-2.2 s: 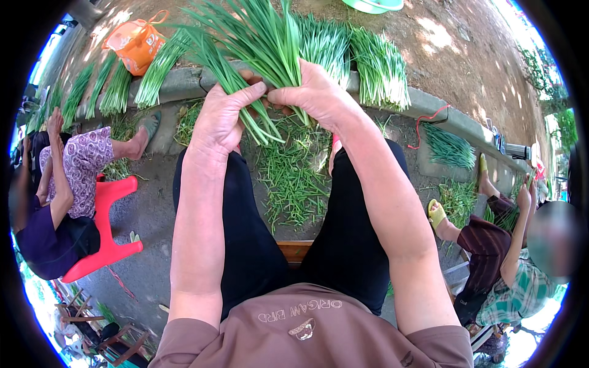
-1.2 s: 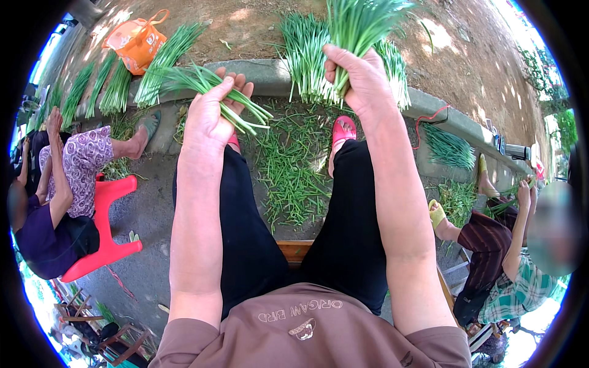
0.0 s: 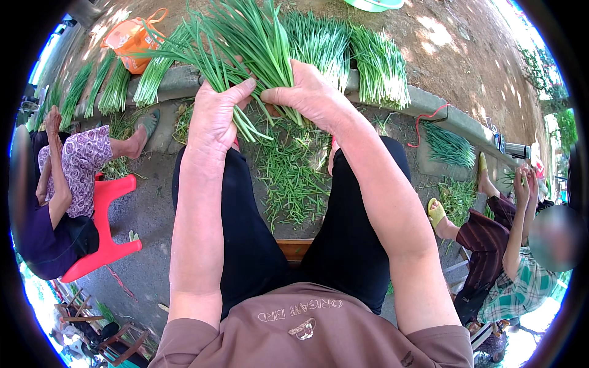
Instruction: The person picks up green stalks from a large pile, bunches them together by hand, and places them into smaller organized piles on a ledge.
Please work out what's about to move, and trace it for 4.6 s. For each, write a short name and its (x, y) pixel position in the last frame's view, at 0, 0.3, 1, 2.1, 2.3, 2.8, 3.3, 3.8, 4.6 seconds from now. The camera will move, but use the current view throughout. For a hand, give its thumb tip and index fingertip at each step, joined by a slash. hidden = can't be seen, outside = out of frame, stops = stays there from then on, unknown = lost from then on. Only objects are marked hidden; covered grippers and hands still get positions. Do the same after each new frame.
bunch of green stalks: (264, 51) (264, 51) (272, 48) (280, 45) (324, 29) (280, 39) (268, 45) (289, 42) (263, 50)
left hand: (252, 78)/(242, 60) (252, 77)/(244, 58) (222, 60)/(239, 54) (252, 70)/(258, 60) (226, 67)/(242, 65) (230, 58)/(250, 48) (255, 75)/(256, 49) (242, 71)/(240, 53) (245, 73)/(243, 57)
right hand: (263, 95)/(265, 86) (262, 97)/(258, 83) (260, 83)/(262, 73) (277, 78)/(274, 67) (307, 44)/(309, 47) (265, 81)/(271, 57) (262, 93)/(264, 62) (274, 73)/(273, 56) (265, 88)/(269, 63)

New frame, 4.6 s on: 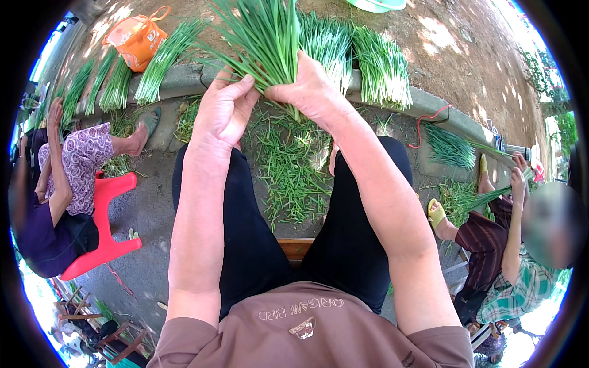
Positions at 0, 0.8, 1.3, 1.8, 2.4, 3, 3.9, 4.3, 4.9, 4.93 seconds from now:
bunch of green stalks: (267, 51) (255, 58) (205, 69) (189, 72) (198, 94) (199, 101) (215, 44) (219, 35) stops
left hand: (249, 73)/(247, 57) (241, 54)/(276, 64) (246, 59)/(234, 50) (237, 66)/(232, 60) (202, 74)/(200, 73) (135, 84)/(157, 83) (237, 69)/(248, 68) (229, 78)/(240, 73) (242, 77)/(252, 70) (239, 77)/(248, 70)
right hand: (268, 88)/(273, 63) (266, 93)/(256, 89) (315, 48)/(284, 64) (238, 113)/(254, 66) (248, 136)/(247, 120) (304, 138)/(291, 125) outside (242, 73)/(256, 73) (232, 76)/(248, 79) (236, 75)/(250, 78)

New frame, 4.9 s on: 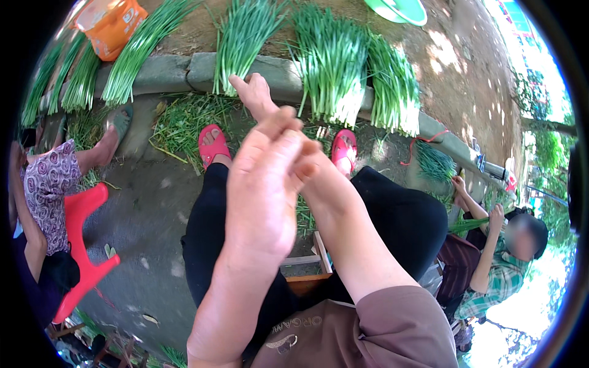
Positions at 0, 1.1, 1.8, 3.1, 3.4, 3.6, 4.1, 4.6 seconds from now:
bunch of green stalks: (242, 41) (411, 113) stops
bunch of green stalks: hidden (350, 66) (363, 62) (279, 103) (246, 104) (253, 100) (232, 98) (251, 97)
left hand: (288, 135)/(290, 114) (321, 126)/(313, 107) (318, 126)/(313, 106) (334, 151)/(327, 98) (307, 136)/(285, 88) (312, 149)/(292, 98) (302, 160)/(279, 109) (308, 158)/(297, 126)
right hand: (233, 78)/(247, 81) (340, 90)/(346, 94) (357, 89)/(366, 90) (330, 195)/(327, 167) (335, 187)/(332, 159) (327, 184)/(322, 164) (308, 190)/(315, 168) (321, 179)/(318, 161)

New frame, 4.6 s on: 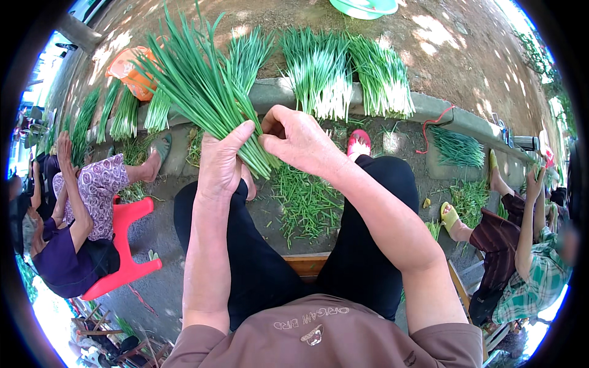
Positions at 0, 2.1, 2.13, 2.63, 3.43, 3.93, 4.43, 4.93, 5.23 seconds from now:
bunch of green stalks: (207, 97) (219, 106) (218, 106) (211, 110) (203, 117) (228, 109) (211, 116) (224, 111) (226, 111)
bunch of green stalks: hidden hidden hidden (268, 94) (361, 43) (279, 88) (324, 55) (257, 95) (259, 96)
left hand: (251, 125)/(242, 108) (252, 122)/(248, 106) (252, 122)/(247, 106) (245, 119)/(241, 107) (227, 122)/(221, 111) (260, 127)/(256, 114) (235, 118)/(237, 113) (252, 115)/(251, 106) (251, 117)/(250, 104)
right hand: (265, 139)/(270, 132) (270, 130)/(274, 119) (272, 127)/(275, 118) (273, 115)/(270, 117) (368, 61)/(366, 66) (271, 121)/(281, 110) (321, 65)/(317, 72) (256, 131)/(263, 122) (259, 129)/(259, 123)

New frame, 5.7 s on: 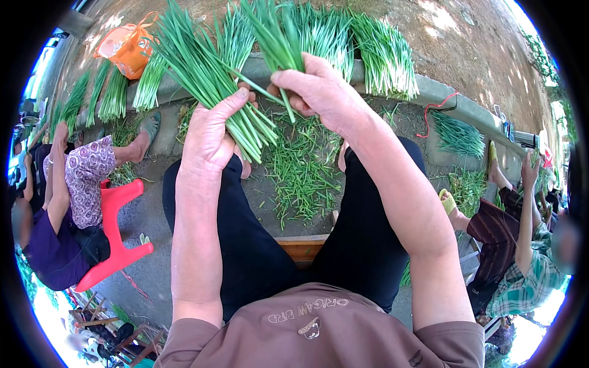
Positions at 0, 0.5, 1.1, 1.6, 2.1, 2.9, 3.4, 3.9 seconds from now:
bunch of green stalks: (281, 46) (248, 59) (245, 58) (254, 56) (293, 36) (255, 66) (282, 52) (253, 66)
right hand: (276, 74)/(274, 78) (265, 97)/(268, 89) (263, 92)/(275, 82) (253, 97)/(262, 76) (282, 60)/(285, 58) (252, 108)/(262, 100) (276, 76)/(271, 79) (252, 112)/(255, 101)

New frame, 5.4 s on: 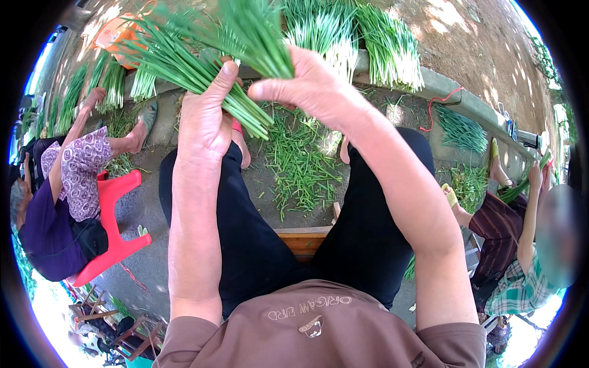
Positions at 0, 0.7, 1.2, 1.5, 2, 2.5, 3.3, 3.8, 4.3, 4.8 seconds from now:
bunch of green stalks: (195, 74) (194, 74) (198, 79) (194, 77) (159, 95) (146, 109) (145, 99) (149, 94) (148, 102) (154, 99)
bunch of green stalks: (260, 41) (239, 67) (248, 72) (249, 67) outside outside (211, 27) stops
left hand: (230, 65)/(228, 60) (241, 76)/(238, 61) (243, 81)/(238, 68) (235, 74)/(230, 65) (159, 74)/(171, 74) (151, 93)/(164, 84) (151, 86)/(170, 80) (156, 85)/(174, 79) (153, 91)/(165, 83) (156, 88)/(172, 83)
right hand: (252, 91)/(257, 72) (258, 98)/(257, 82) (256, 92)/(256, 74) (259, 88)/(259, 82) outside/(289, 5) outside (242, 63)/(255, 63) (233, 64)/(233, 61) (246, 61)/(251, 72) (229, 106)/(234, 93)

